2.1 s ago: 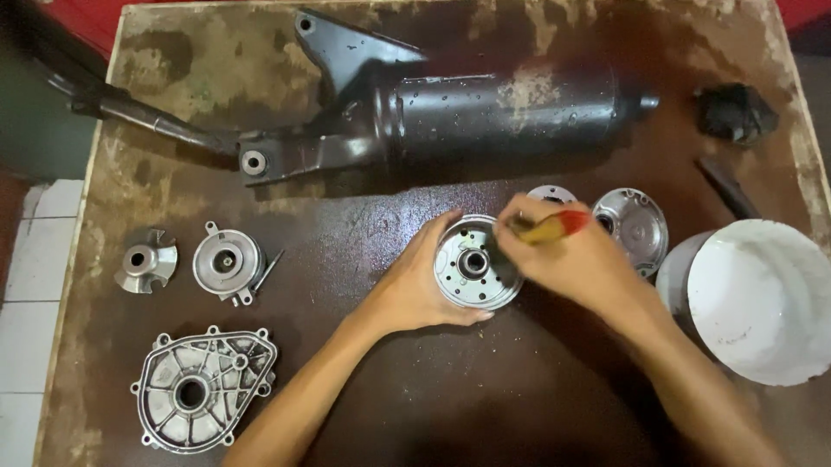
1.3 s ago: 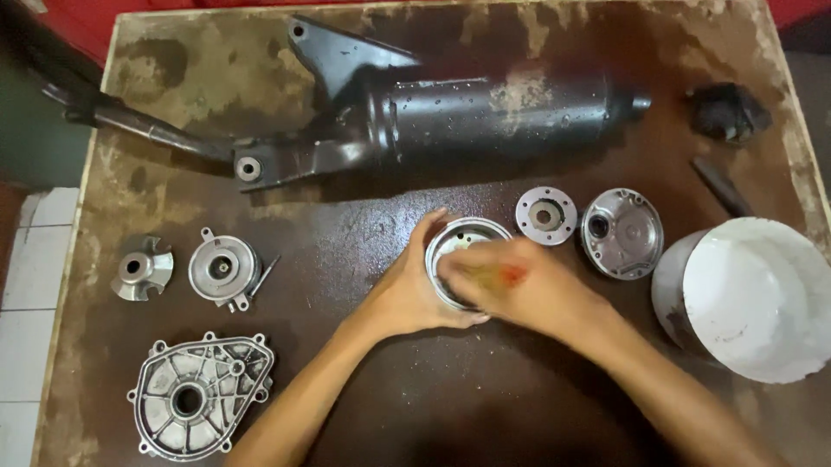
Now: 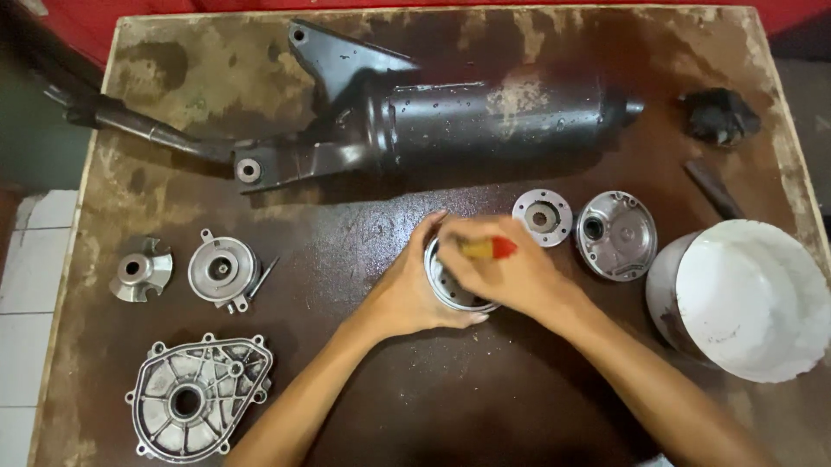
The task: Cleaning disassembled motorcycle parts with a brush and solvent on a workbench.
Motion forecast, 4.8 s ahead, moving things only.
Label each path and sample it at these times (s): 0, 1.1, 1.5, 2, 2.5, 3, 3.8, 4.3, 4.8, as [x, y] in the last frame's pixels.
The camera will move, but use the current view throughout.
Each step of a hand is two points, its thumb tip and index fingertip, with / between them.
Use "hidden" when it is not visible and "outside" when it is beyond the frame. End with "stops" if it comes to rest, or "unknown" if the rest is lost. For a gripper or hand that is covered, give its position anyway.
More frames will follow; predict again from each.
yellow paintbrush with red tip: [478, 248] [508, 263] [489, 245] [500, 235] [476, 268] [474, 241] [539, 264] [575, 297] [429, 293]
silver flywheel drum with center hub: [469, 266] [467, 266] [469, 267] [468, 267] [470, 267] [469, 269] [475, 264] [478, 234] [478, 243]
left hand: [477, 329]/[436, 210] [475, 329]/[441, 216] [476, 328]/[434, 212] [476, 329]/[442, 221] [479, 329]/[440, 219] [476, 326]/[431, 217] [486, 320]/[469, 256] [481, 287]/[460, 217] [267, 263]/[222, 233]
right hand: [445, 260]/[442, 258] [483, 296]/[456, 292] [450, 251]/[440, 250] [490, 248]/[499, 258] [450, 292]/[452, 287] [450, 243]/[447, 243] [494, 265]/[478, 275] [521, 268]/[500, 266] [375, 278]/[360, 278]

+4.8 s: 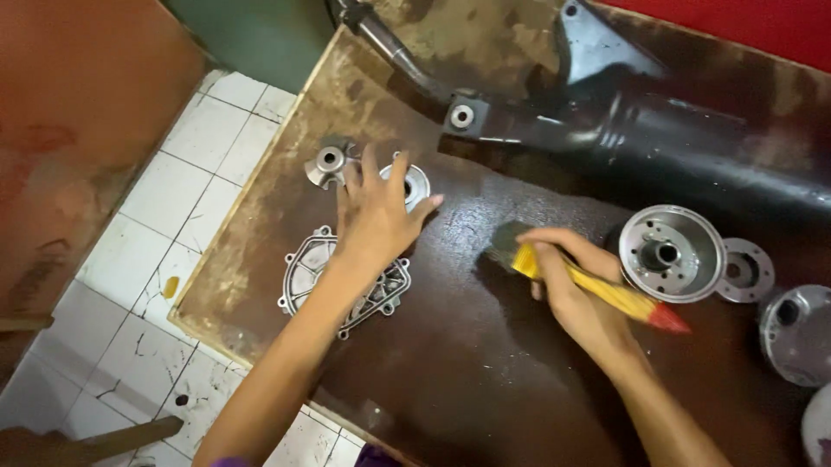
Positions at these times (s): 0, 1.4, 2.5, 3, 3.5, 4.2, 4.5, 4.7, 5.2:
yellow paintbrush with red tip: [587, 282] [601, 246] outside [664, 334] [680, 325] [678, 323] [681, 327] [699, 317] [718, 317]
silver flywheel drum with center hub: [670, 254] [513, 202] [468, 199] stops
small round metal cover with mounting ears: [405, 187] [539, 269] [559, 212] [588, 233] [599, 238] [609, 247] [613, 249] [616, 248] [613, 242]
left hand: [439, 194]/[414, 151] [505, 242]/[560, 222] [538, 184]/[570, 168] [574, 197]/[611, 196] [592, 203]/[625, 201] [608, 211]/[636, 204] [607, 206]/[635, 205] [612, 206]/[640, 203] [591, 203]/[630, 183]
right hand: [538, 247]/[520, 240] [582, 202]/[557, 193] outside [625, 284]/[624, 271] [666, 271]/[662, 265] [664, 269]/[658, 260] [660, 273]/[655, 262] [684, 264]/[681, 254] [699, 265]/[693, 258]

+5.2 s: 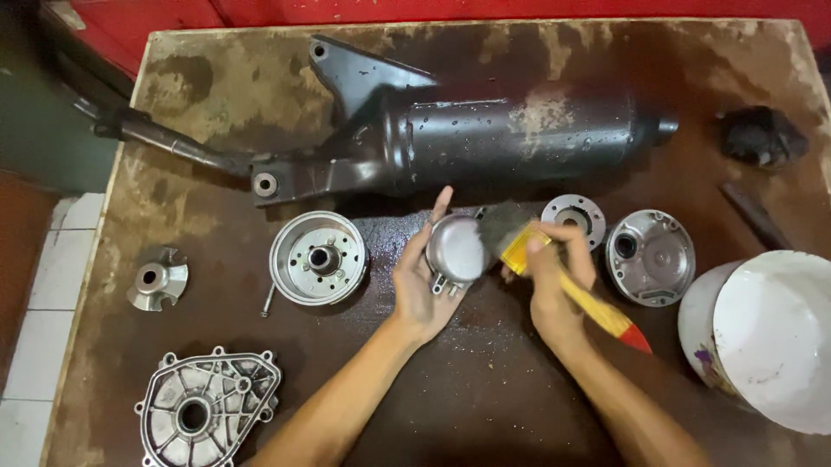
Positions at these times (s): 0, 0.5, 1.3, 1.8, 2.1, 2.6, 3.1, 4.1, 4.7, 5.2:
yellow paintbrush with red tip: [566, 282] [556, 300] [549, 311] [566, 297] [556, 304] [551, 311] [543, 327] [551, 299] [554, 303] [564, 293]
left hand: [420, 222]/[452, 189] [403, 217]/[450, 210] [439, 230]/[461, 196] [445, 235]/[462, 205] [448, 236]/[463, 206] [439, 234]/[452, 193] [414, 221]/[453, 206] [422, 230]/[453, 228] [425, 219]/[465, 210] [415, 219]/[462, 214]
right hand: [534, 241]/[530, 235] [524, 261]/[519, 257] [516, 273]/[517, 269] [537, 254]/[539, 241] [529, 264]/[533, 256] [519, 271]/[524, 259] [494, 302]/[495, 290] [521, 265]/[528, 251] [516, 267]/[513, 264] [529, 251]/[524, 242]

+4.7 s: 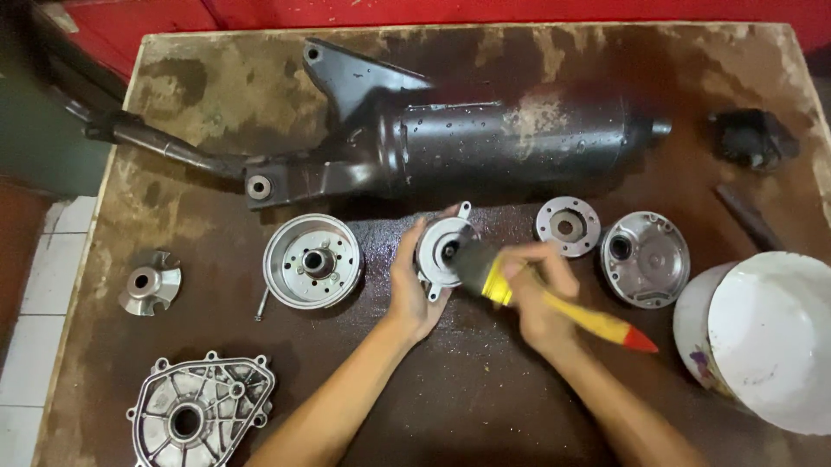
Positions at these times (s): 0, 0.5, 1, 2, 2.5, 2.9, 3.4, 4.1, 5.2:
yellow paintbrush with red tip: [551, 302] [560, 292] [558, 303] [537, 318] [555, 300] [548, 307] [546, 302] [559, 297] [536, 304]
right hand: [513, 267]/[510, 264] [526, 251]/[520, 242] [519, 260]/[523, 254] [491, 286]/[488, 279] [513, 276]/[504, 271] [498, 279]/[498, 271] [500, 275]/[497, 269] [518, 267]/[512, 260] [489, 279]/[493, 270]

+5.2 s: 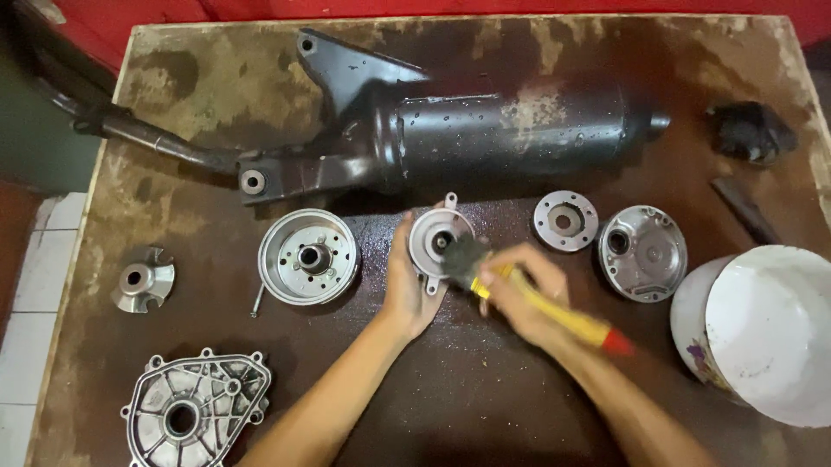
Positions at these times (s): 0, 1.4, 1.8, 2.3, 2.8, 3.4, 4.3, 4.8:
small round metal cover with mounting ears: [441, 243] [448, 246] [443, 243] [446, 245] [463, 253] [459, 253] [445, 244] [446, 244]
left hand: [407, 217]/[447, 211] [409, 216]/[458, 208] [406, 214]/[453, 213] [410, 216]/[454, 206] [436, 221]/[473, 217] [425, 218]/[468, 214] [407, 216]/[452, 206] [407, 215]/[454, 208]
right hand: [487, 276]/[492, 266] [487, 290]/[500, 274] [502, 269]/[517, 264] [502, 274]/[512, 267] [506, 261]/[514, 255] [502, 274]/[512, 266] stops

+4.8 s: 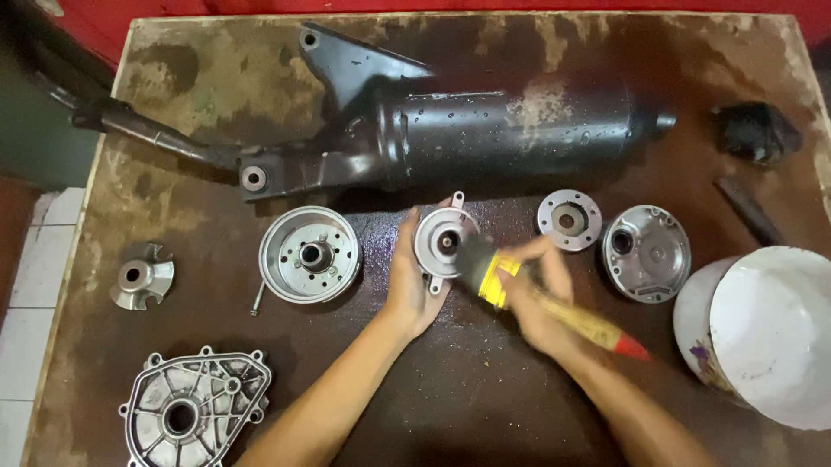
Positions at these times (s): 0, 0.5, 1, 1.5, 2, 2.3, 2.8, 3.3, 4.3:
right hand: [508, 270]/[512, 264] [502, 281]/[508, 275] [495, 285]/[507, 275] [494, 286]/[509, 271] [498, 280]/[507, 272] [491, 279]/[498, 273] [496, 276]/[497, 269] [492, 281]/[500, 273] [491, 284]/[497, 277]

